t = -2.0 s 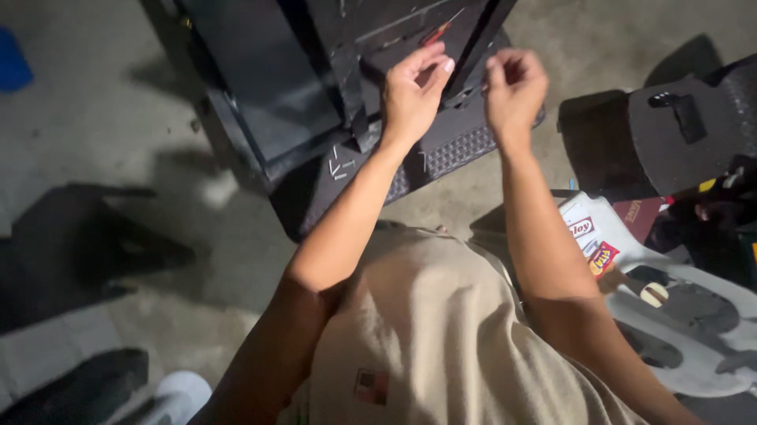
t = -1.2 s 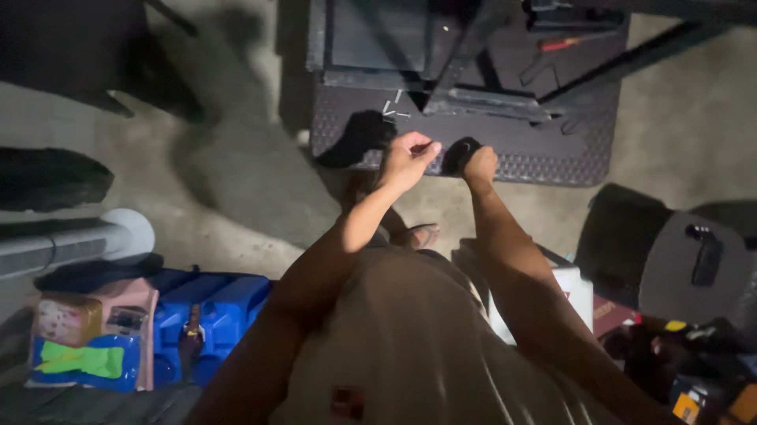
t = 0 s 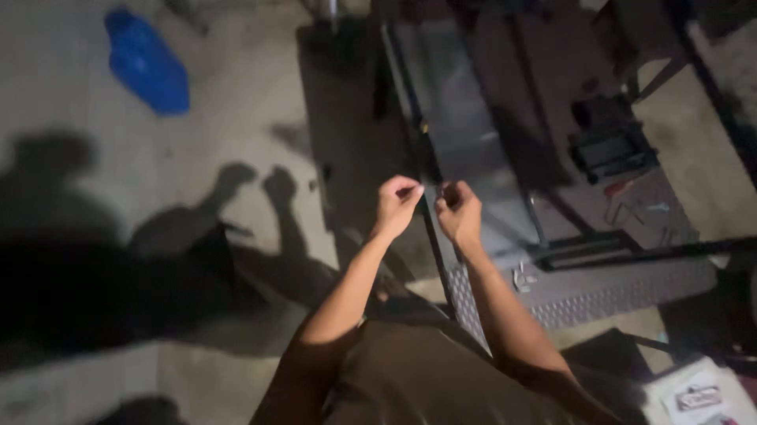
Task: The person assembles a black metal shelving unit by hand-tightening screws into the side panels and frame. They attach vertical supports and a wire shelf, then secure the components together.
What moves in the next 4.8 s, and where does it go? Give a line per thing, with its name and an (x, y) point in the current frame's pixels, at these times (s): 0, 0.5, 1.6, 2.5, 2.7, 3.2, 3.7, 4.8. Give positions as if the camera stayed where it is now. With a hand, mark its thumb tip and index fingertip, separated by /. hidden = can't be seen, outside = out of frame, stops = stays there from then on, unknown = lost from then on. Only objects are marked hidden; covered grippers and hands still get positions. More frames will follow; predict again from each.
small silver hex key: (442, 192) (400, 43) outside outside outside outside outside outside
left hand: (420, 185)/(418, 185) (390, 51)/(388, 56) outside outside outside outside outside (573, 17)/(562, 23)
right hand: (441, 198)/(444, 192) (413, 66)/(412, 51) outside outside outside outside outside outside

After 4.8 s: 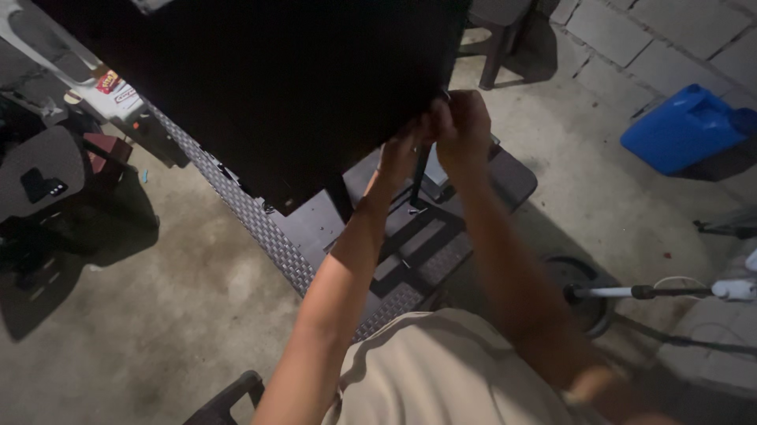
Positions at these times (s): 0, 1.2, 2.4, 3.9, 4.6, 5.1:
right hand: (437, 99)/(442, 98) (441, 103)/(448, 125) (430, 119)/(441, 102) (449, 99)/(439, 105) (466, 89)/(461, 94) (467, 86)/(458, 96)

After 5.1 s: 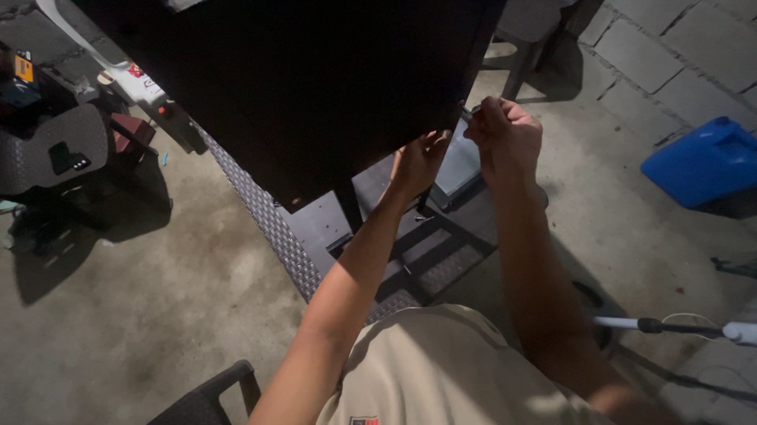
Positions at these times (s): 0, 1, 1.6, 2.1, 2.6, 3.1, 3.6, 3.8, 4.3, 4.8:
small silver hex key: (470, 112) (469, 111) (463, 104) (454, 108) (460, 108) (466, 94) (456, 105) (455, 104) (467, 105) (467, 107)
left hand: (447, 137)/(446, 134) (442, 143)/(444, 132) (440, 138)/(440, 136) (441, 135)/(442, 137) (443, 126)/(441, 115) (443, 134)/(441, 127) (437, 132)/(438, 128) (438, 129)/(440, 118) stops
right hand: (493, 97)/(484, 106) (487, 111)/(483, 110) (466, 107)/(465, 103) (451, 118)/(455, 111) (460, 113)/(471, 107) (466, 96)/(474, 82) (447, 124)/(442, 114) (445, 132)/(443, 116) (473, 98)/(485, 93) (459, 97)/(463, 84)

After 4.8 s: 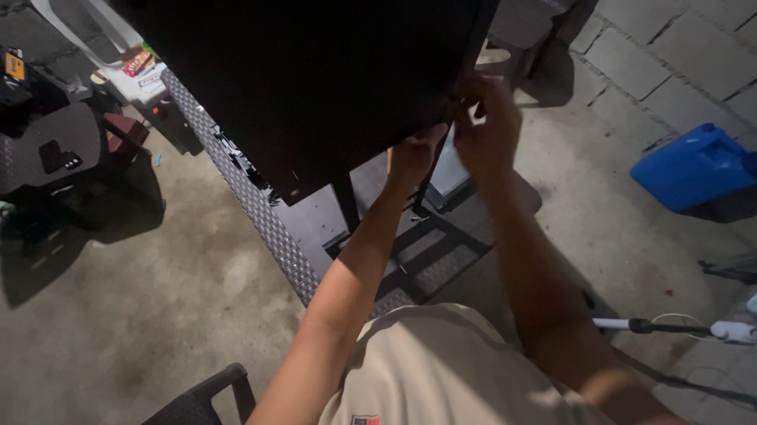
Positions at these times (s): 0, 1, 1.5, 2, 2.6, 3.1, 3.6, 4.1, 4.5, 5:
right hand: (458, 100)/(462, 87) (475, 107)/(484, 104) (467, 102)/(467, 86) (440, 145)/(443, 125) (478, 110)/(485, 99) (465, 110)/(463, 98) (453, 131)/(449, 121) (474, 111)/(477, 104) (461, 105)/(459, 88) (448, 133)/(441, 122)

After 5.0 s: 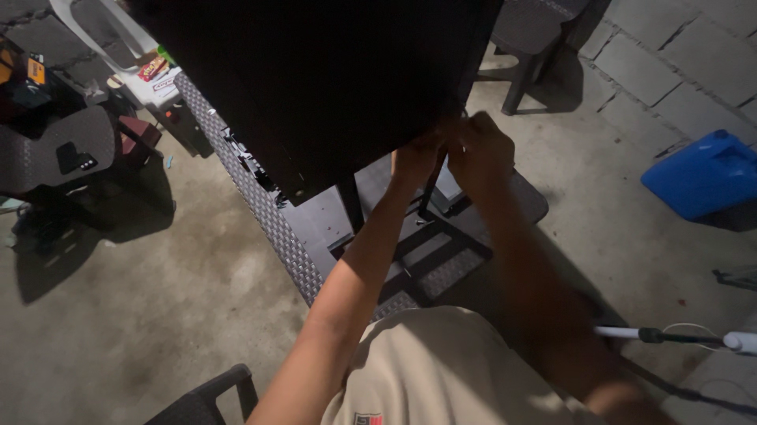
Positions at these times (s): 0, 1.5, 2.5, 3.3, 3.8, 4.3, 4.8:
right hand: (454, 134)/(446, 123) (461, 129)/(448, 121) (464, 107)/(472, 104) (465, 108)/(472, 101) (464, 114)/(472, 105) stops

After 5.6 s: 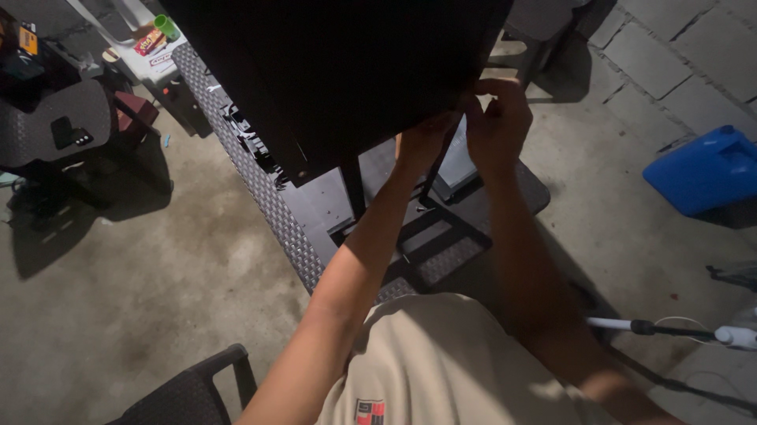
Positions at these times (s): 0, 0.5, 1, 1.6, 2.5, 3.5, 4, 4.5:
small silver hex key: hidden hidden hidden hidden hidden (472, 96) (467, 129) hidden
left hand: (452, 111)/(453, 112) (450, 113)/(447, 111) (454, 112)/(452, 110) (452, 118)/(453, 117) (456, 115)/(452, 111) (453, 121)/(449, 116) (442, 117)/(439, 111) (428, 194)/(429, 188)
right hand: (466, 92)/(477, 84) (463, 94)/(473, 83) (466, 93)/(479, 89) (469, 89)/(477, 94) (473, 91)/(484, 83) (471, 97)/(482, 92) (464, 135)/(475, 130) (425, 186)/(423, 182)

